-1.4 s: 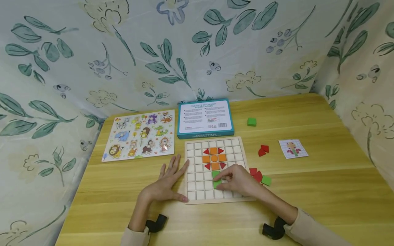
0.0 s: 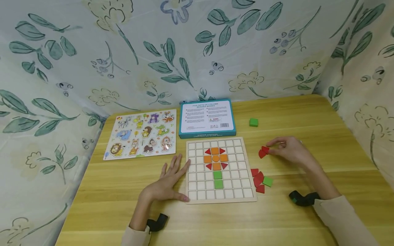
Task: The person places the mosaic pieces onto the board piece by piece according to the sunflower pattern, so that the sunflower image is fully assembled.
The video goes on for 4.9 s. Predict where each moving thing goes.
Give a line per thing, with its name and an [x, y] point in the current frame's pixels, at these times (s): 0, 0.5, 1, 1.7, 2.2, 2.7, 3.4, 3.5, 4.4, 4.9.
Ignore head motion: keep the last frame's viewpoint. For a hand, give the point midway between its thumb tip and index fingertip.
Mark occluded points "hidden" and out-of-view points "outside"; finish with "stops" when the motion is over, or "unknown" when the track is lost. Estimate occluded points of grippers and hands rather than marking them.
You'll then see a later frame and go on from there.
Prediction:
red quarter-circle mosaic piece: [266, 150] [262, 151] [263, 151] [264, 150] [238, 160] [227, 173] stops
right hand: [271, 150] [267, 153] [265, 152] [268, 152] [243, 161] [230, 174] [230, 176] [230, 176] [236, 170] [260, 155]

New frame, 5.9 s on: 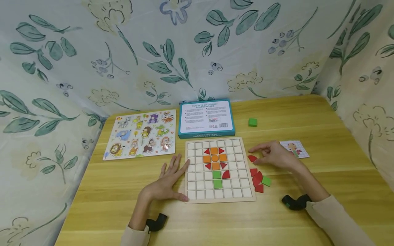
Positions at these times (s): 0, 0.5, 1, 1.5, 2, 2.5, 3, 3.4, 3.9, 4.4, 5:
red quarter-circle mosaic piece: [252, 159] [253, 158] [239, 167] [234, 175] stops
red quarter-circle mosaic piece: [259, 176] [259, 176] [259, 176] [259, 176] [259, 176] [259, 176] [259, 176] [260, 173] [262, 173] [265, 173] [265, 171]
right hand: [256, 158] [255, 159] [241, 168] [235, 176] [236, 174] [236, 173] [256, 171] [258, 167] [257, 166] [260, 166] [256, 168]

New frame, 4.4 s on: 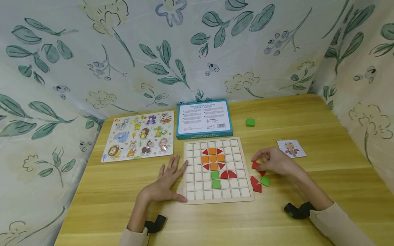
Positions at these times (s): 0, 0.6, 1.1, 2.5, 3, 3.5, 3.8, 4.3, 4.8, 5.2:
red quarter-circle mosaic piece: [255, 165] [253, 165] [253, 165] [226, 183] stops
right hand: [257, 166] [253, 167] [255, 167] [228, 186] [227, 185] [226, 185] [225, 184] [235, 173] [256, 171] [265, 183]

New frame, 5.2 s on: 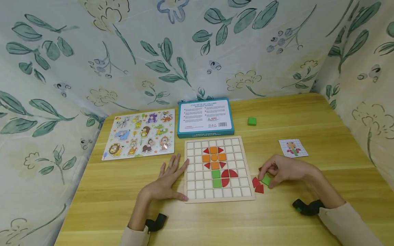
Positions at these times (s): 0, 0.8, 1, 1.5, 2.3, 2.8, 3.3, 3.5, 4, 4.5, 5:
red quarter-circle mosaic piece: [261, 169] [261, 162] [262, 159] [261, 158] [261, 158] [261, 158] [261, 158] [261, 158] [261, 158] [260, 158] [252, 159]
green square mosaic piece: [267, 180] [260, 168] [256, 164] [221, 187] [219, 193] stops
right hand: [267, 182] [263, 170] [258, 166] [225, 190] [222, 195] [221, 196] [221, 197] [222, 194] [248, 163] [263, 159] [253, 160]

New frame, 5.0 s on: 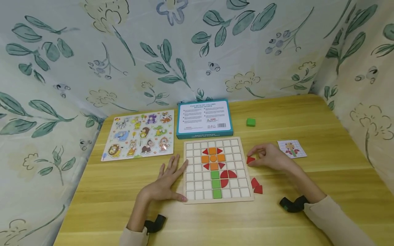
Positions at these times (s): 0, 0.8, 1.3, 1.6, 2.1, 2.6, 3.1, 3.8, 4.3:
red quarter-circle mosaic piece: [251, 160] [253, 155] [254, 155] [253, 156] [252, 156] [233, 160] [210, 172] [206, 176] [205, 176]
right hand: [252, 161] [256, 156] [256, 155] [255, 157] [255, 157] [236, 161] [212, 175] [209, 177] [207, 178]

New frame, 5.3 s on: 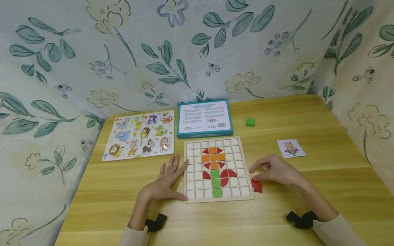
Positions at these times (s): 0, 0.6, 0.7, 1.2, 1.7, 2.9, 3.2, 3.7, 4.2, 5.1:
red quarter-circle mosaic piece: [255, 182] [255, 171] [256, 171] [255, 167] [249, 160] [199, 176] stops
red quarter-circle mosaic piece: [259, 189] [259, 189] [259, 189] [259, 189] [259, 189] [259, 189] [259, 189] [259, 189] [259, 189] [258, 178]
right hand: [255, 176] [258, 170] [259, 171] [260, 169] [253, 161] [201, 177] [201, 177] [203, 176] [237, 167] [263, 175]

